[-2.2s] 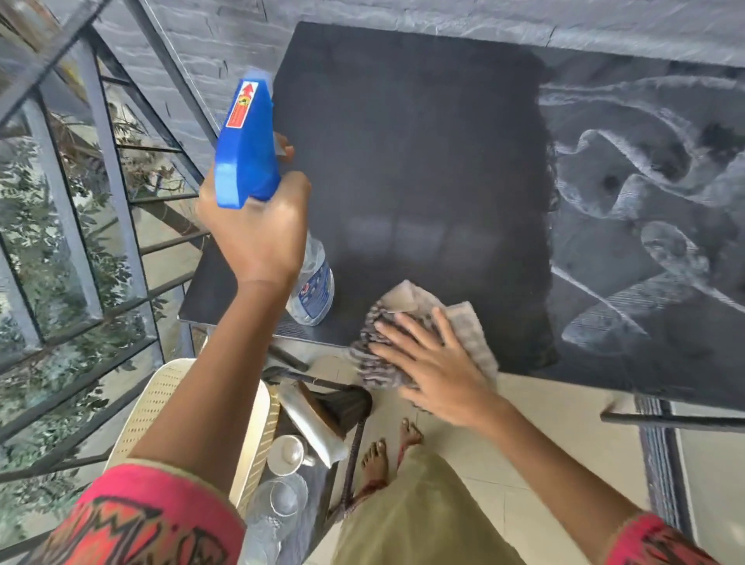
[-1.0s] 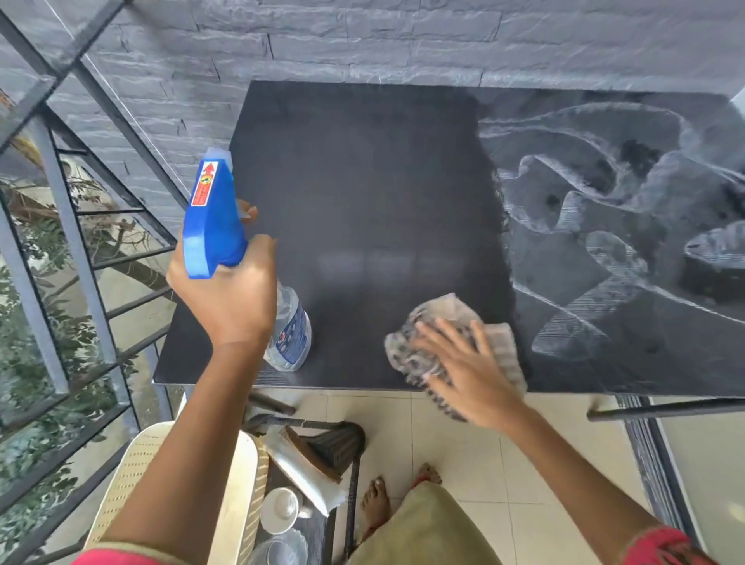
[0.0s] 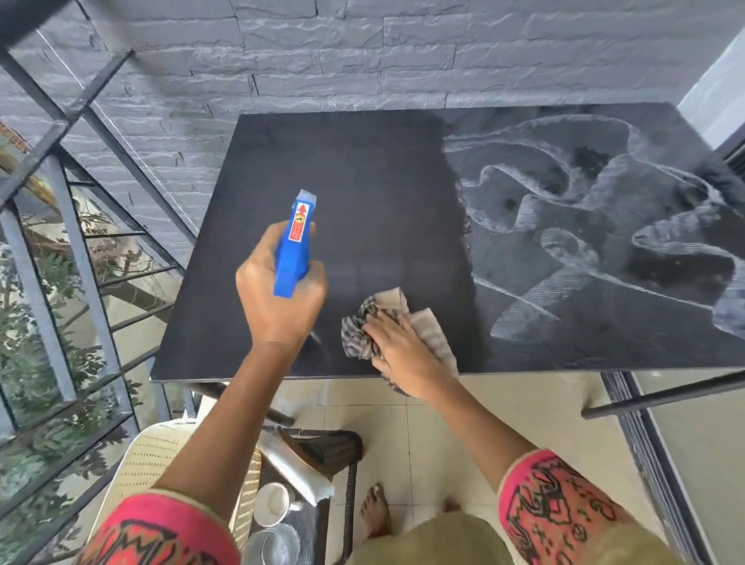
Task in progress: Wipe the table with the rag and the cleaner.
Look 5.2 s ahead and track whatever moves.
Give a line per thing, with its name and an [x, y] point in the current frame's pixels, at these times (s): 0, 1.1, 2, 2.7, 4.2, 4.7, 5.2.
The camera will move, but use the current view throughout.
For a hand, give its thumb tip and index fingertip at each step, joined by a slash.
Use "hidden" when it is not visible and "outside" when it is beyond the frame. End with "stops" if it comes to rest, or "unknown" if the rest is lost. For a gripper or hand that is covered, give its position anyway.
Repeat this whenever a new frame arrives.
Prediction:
spray bottle with blue nozzle: [297, 274] [559, 373] [503, 224] [468, 136] hidden hidden [418, 73]
striped beige and black rag: [396, 335] outside [709, 104] [585, 122] [438, 129] [508, 121] [511, 126]
left hand: [309, 265]/[313, 231] [549, 375]/[559, 380] [517, 169]/[513, 171] [477, 89]/[473, 97] unknown
right hand: [374, 355]/[367, 325] outside [712, 69]/[706, 46] [575, 95]/[571, 81] [413, 128]/[412, 113] [477, 112]/[492, 110] [485, 118]/[504, 109]

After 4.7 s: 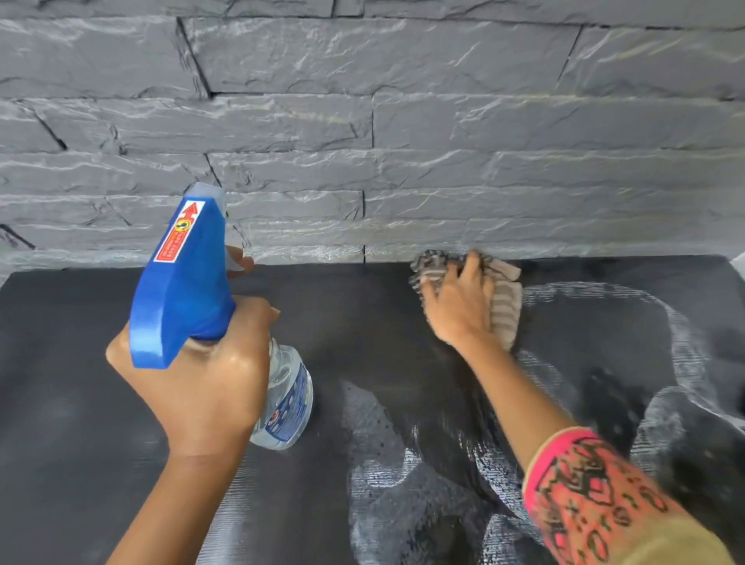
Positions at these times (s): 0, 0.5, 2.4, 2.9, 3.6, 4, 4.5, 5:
spray bottle with blue nozzle: hidden [221, 338] hidden outside outside outside outside hidden
striped beige and black rag: [470, 294] [475, 304] [487, 421] [499, 510] [494, 488] [420, 561] [376, 453] outside
right hand: [417, 279]/[445, 265] [430, 293]/[465, 267] [421, 412]/[437, 370] [444, 528]/[445, 462] [437, 494]/[432, 433] outside/[371, 553] [320, 489]/[326, 432] outside/[485, 530]

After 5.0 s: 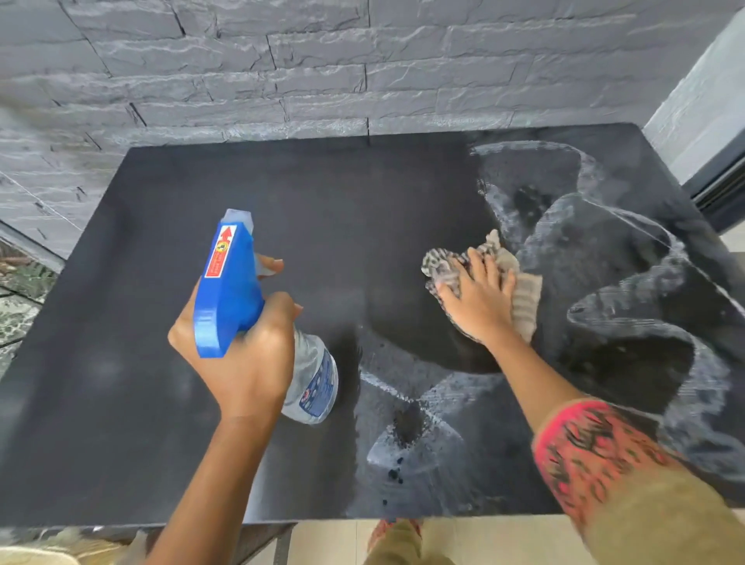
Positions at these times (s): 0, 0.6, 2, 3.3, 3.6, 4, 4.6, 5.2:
spray bottle with blue nozzle: [265, 328] [271, 359] [206, 487] [203, 507] [209, 496] [196, 540] outside outside
striped beige and black rag: [484, 287] [494, 333] [470, 391] [455, 389] [452, 476] [436, 443] outside outside
left hand: [277, 302]/[274, 276] [275, 320]/[272, 297] [215, 454]/[220, 429] [223, 448]/[187, 459] [223, 454]/[207, 438] [217, 466]/[169, 460] outside/[618, 558] outside
right hand: [430, 284]/[441, 259] [445, 328]/[454, 300] [403, 395]/[413, 356] [405, 387]/[415, 349] [420, 501]/[414, 451] [412, 470]/[401, 428] outside outside

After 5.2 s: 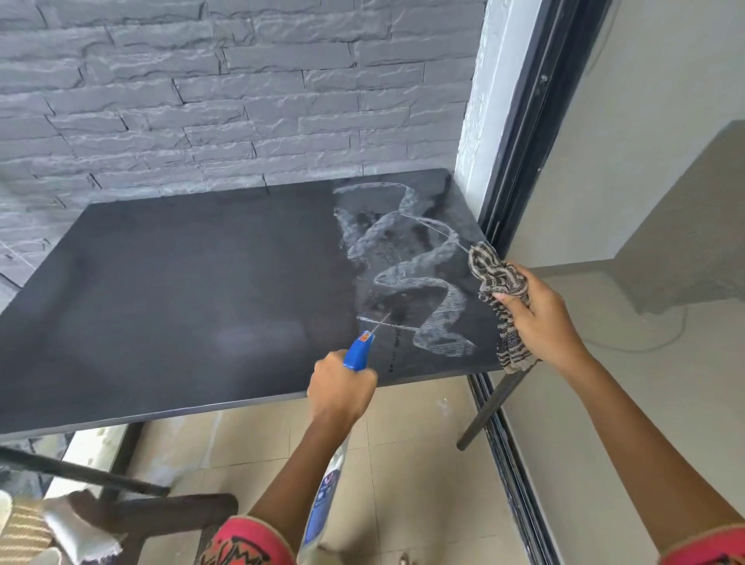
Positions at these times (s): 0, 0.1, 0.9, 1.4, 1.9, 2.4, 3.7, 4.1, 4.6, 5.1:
spray bottle with blue nozzle: [335, 437] [334, 428] [325, 270] [321, 232] [308, 159] [298, 141] stops
striped beige and black rag: [503, 301] [501, 294] [450, 192] [428, 175] [387, 198] [364, 199] [394, 186] [389, 191] [359, 202] [373, 200]
left hand: [356, 374]/[353, 378] [350, 365]/[347, 368] [338, 225]/[337, 230] [331, 191]/[330, 194] [309, 136]/[311, 136] stops
right hand: [499, 292]/[501, 259] [498, 285]/[500, 253] [447, 183]/[450, 160] [423, 168]/[427, 148] [385, 192]/[387, 177] [339, 197]/[341, 188] [374, 184]/[378, 177] [371, 191]/[375, 186] [344, 207]/[342, 201] [355, 204]/[354, 198]

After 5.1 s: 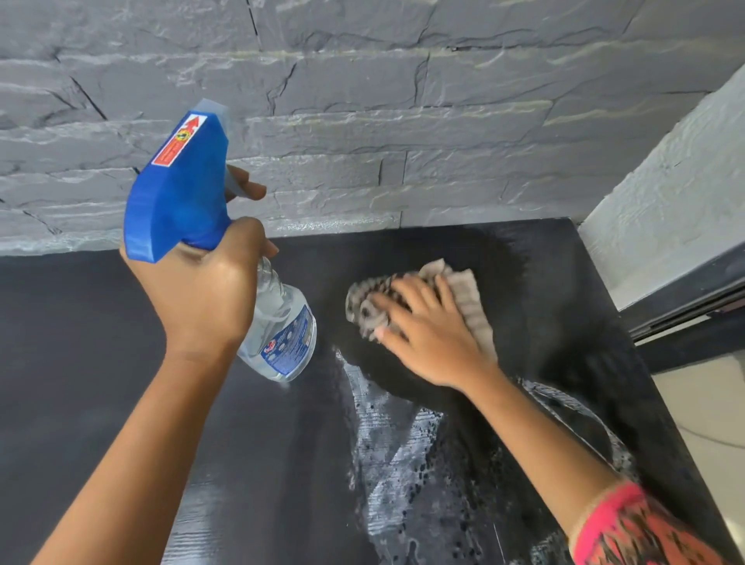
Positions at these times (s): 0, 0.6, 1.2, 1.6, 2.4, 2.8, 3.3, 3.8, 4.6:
spray bottle with blue nozzle: [233, 261] outside outside outside outside outside hidden hidden hidden
striped beige and black rag: [424, 310] [361, 337] [430, 378] [497, 449] [461, 417] outside outside outside outside
left hand: [250, 229]/[255, 223] [155, 553]/[170, 499] [185, 527]/[174, 522] [200, 497]/[188, 487] [210, 532]/[196, 551] outside unknown
right hand: [384, 324]/[380, 294] [317, 354]/[318, 319] [382, 387]/[385, 344] [447, 463]/[441, 403] [410, 421]/[418, 376] outside outside outside outside

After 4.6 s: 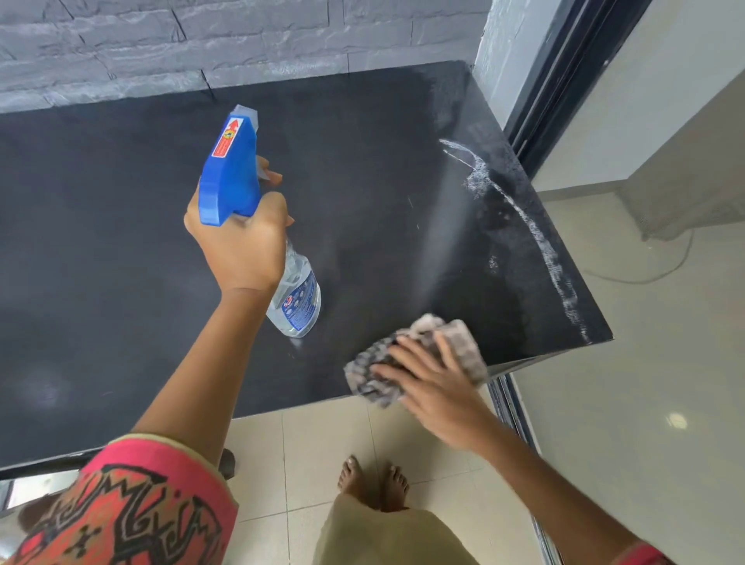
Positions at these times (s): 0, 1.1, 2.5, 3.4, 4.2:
spray bottle with blue nozzle: [263, 233] [263, 234] [499, 373] [425, 235] [392, 38]
striped beige and black rag: [417, 359] [394, 303] outside [667, 123] [460, 148]
left hand: [268, 202]/[270, 175] [267, 205]/[268, 180] [523, 353]/[526, 356] [467, 150]/[468, 147] [410, 17]/[416, 1]
right hand: [400, 390]/[381, 363] [363, 321]/[357, 294] outside [692, 141]/[688, 87] [460, 174]/[453, 142]

